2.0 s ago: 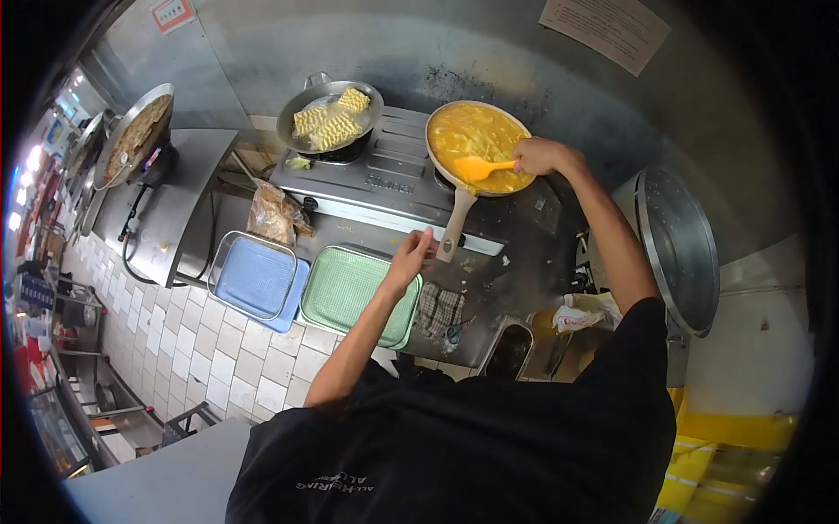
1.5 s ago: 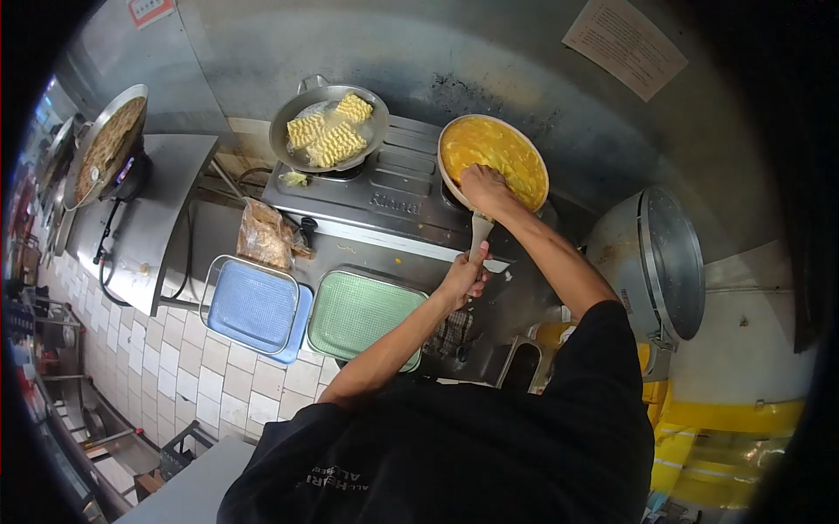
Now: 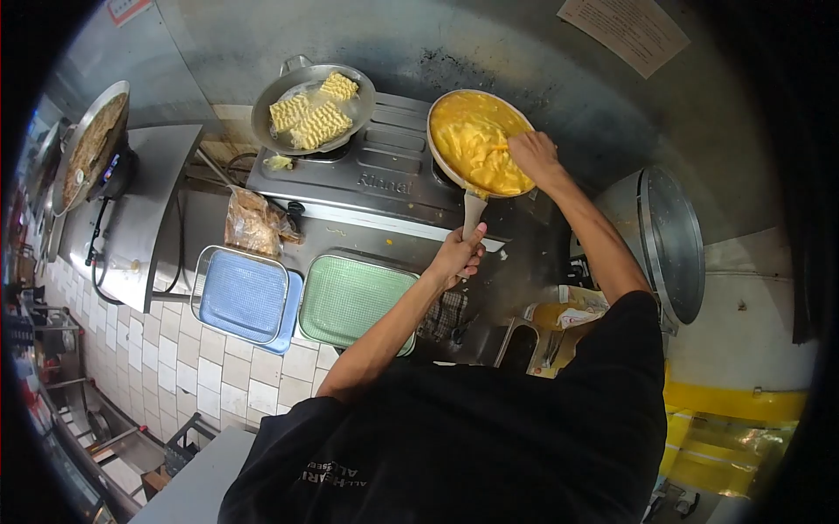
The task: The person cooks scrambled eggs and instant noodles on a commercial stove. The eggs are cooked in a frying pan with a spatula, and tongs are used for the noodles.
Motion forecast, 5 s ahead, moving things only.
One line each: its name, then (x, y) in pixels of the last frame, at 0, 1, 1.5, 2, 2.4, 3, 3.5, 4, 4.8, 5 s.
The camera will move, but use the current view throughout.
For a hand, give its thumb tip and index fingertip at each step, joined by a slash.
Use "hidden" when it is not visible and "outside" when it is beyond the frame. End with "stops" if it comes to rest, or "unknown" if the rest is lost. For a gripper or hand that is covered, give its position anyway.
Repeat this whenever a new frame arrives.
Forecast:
orange plastic spatula: (522, 148) (534, 168) (526, 119) (540, 176) (530, 142) (528, 130) (547, 163) (542, 131) (527, 136) (510, 144)
right hand: (519, 148)/(519, 147) (543, 160)/(545, 158) (553, 117)/(553, 118) (555, 166)/(556, 163) (540, 143)/(542, 141) (550, 133)/(540, 121) (567, 155)/(565, 147) (554, 123)/(552, 121) (548, 140)/(542, 131) (537, 156)/(530, 147)

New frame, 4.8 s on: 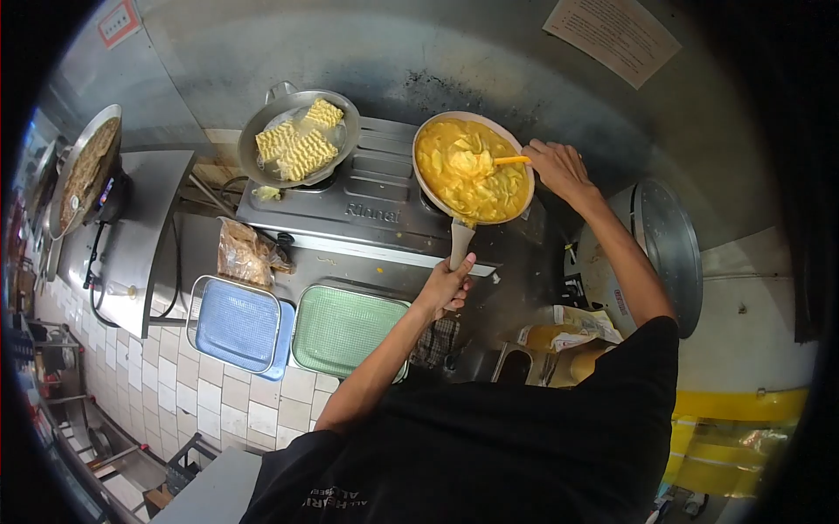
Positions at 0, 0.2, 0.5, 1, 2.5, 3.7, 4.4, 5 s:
orange plastic spatula: (514, 160) (497, 170) (499, 161) (499, 165) (487, 153) (523, 161) (500, 178) (543, 171)
right hand: (536, 163)/(530, 154) (525, 181)/(518, 172) (525, 169)/(519, 164) (518, 165)/(515, 162) (514, 147)/(507, 141) (547, 169)/(543, 170) (517, 178)/(514, 175) (560, 173)/(559, 175)

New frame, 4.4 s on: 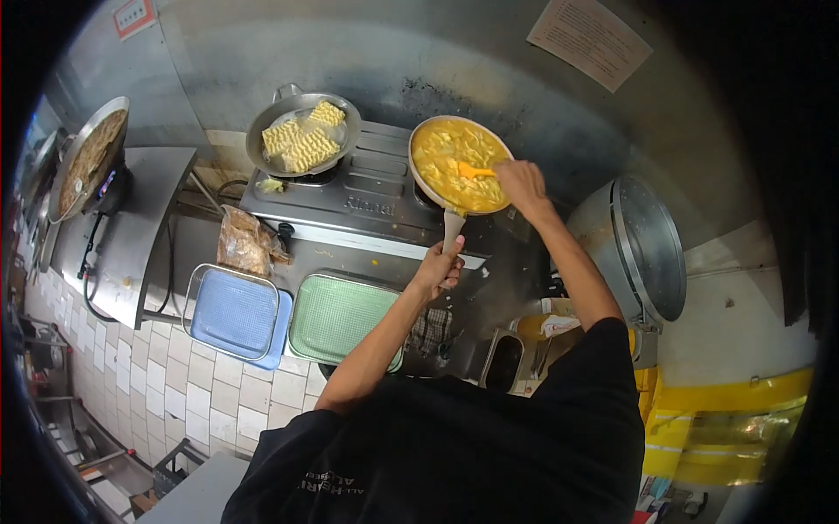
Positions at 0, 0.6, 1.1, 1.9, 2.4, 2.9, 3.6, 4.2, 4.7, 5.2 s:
orange plastic spatula: (488, 172) (526, 160) (535, 150) (474, 121) (471, 128) (508, 122) (467, 129) (496, 159) (490, 153) (446, 174)
right hand: (503, 171)/(500, 169) (541, 161)/(540, 163) (549, 141)/(549, 144) (485, 121)/(478, 118) (487, 117)/(480, 119) (516, 118)/(513, 118) (474, 127)/(468, 127) (515, 153)/(512, 154) (500, 147)/(501, 148) (458, 168)/(461, 167)

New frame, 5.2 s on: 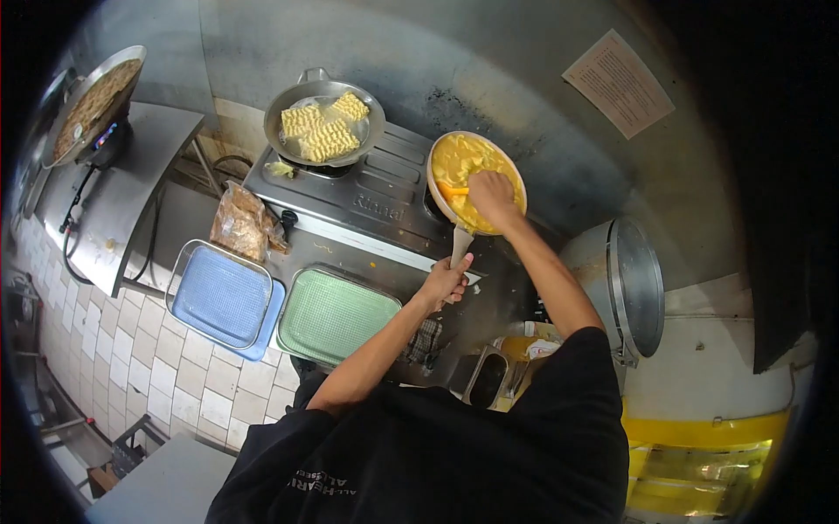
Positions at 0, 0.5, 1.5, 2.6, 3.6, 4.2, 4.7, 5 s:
orange plastic spatula: (464, 191) (520, 171) (512, 189) (469, 242) stops
metal tongs: hidden hidden (522, 381) hidden (526, 377) (530, 399) (392, 201) (337, 127)
left hand: (473, 255)/(468, 269) (472, 255)/(467, 268) (470, 253)/(468, 270) (337, 309)/(350, 324) (326, 323)/(319, 335) (370, 358)/(369, 362) (333, 313)/(332, 317) (281, 311)/(282, 315)
right hand: (477, 188)/(479, 187) (535, 167)/(537, 170) (528, 200)/(527, 201) (457, 261)/(472, 253) (519, 382)/(531, 385) (515, 411)/(523, 409) (416, 244)/(432, 228) (359, 134)/(361, 126)

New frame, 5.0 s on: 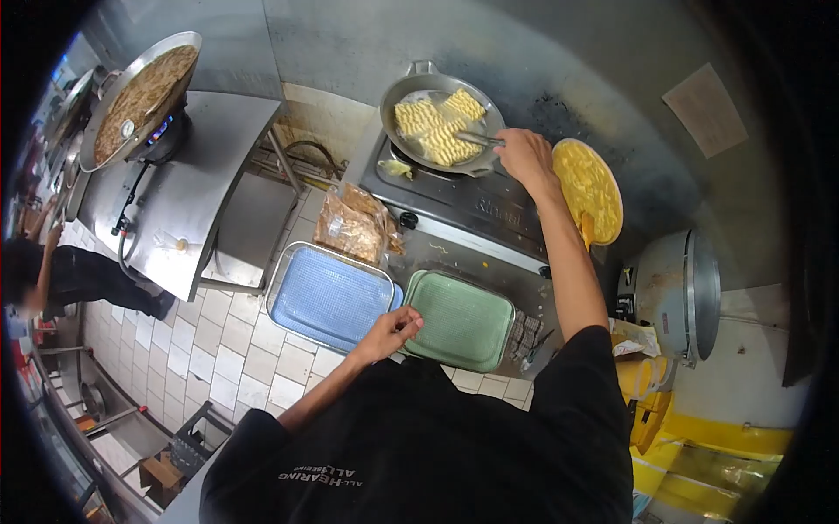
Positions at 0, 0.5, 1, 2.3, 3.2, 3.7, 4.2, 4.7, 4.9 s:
orange plastic spatula: (586, 237) (586, 237) (586, 237) (586, 237) (586, 237) (586, 237) (607, 243) (592, 221) (604, 217)
metal tongs: (485, 140) (475, 112) (451, 125) (476, 129) (545, 336) (549, 336) stops
left hand: (423, 322)/(420, 325) (387, 314)/(387, 319) (381, 315)/(381, 318) (364, 307)/(365, 311) (431, 333)/(427, 336) (519, 344)/(512, 347) (564, 280)/(560, 300) (583, 266)/(584, 277) (581, 267)/(581, 278)
right hand: (502, 147)/(501, 138) (494, 121)/(490, 106) (466, 119)/(465, 118) (489, 127)/(489, 119) (538, 350)/(546, 350) (590, 294)/(592, 294) (609, 271)/(613, 263) (608, 225)/(605, 222) (600, 214)/(599, 213)

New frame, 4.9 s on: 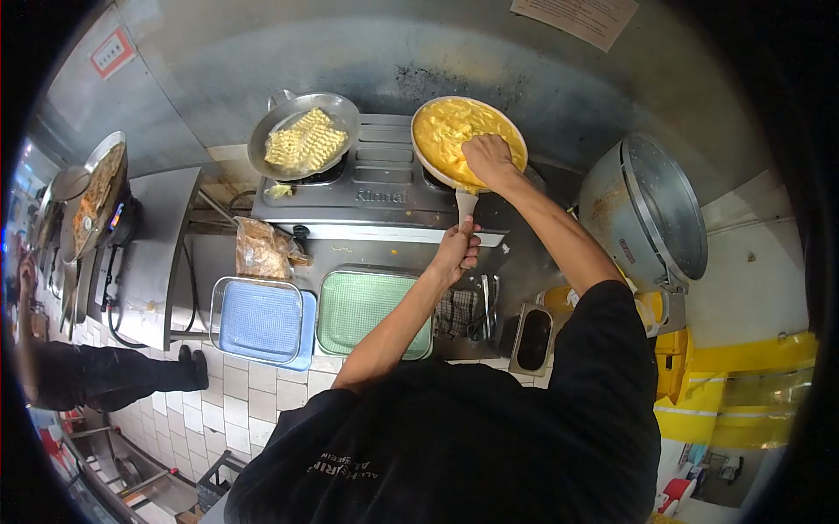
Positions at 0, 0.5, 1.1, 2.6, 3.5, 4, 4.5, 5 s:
orange plastic spatula: (484, 157) (509, 129) (492, 147) (494, 118) (435, 129) (495, 122) (531, 155) (514, 113)
right hand: (475, 155)/(477, 155) (534, 120)/(532, 118) (503, 142)/(503, 142) (517, 109)/(517, 109) (445, 119)/(448, 121) (518, 106)/(519, 108) (547, 143)/(545, 141) (525, 109)/(523, 106)

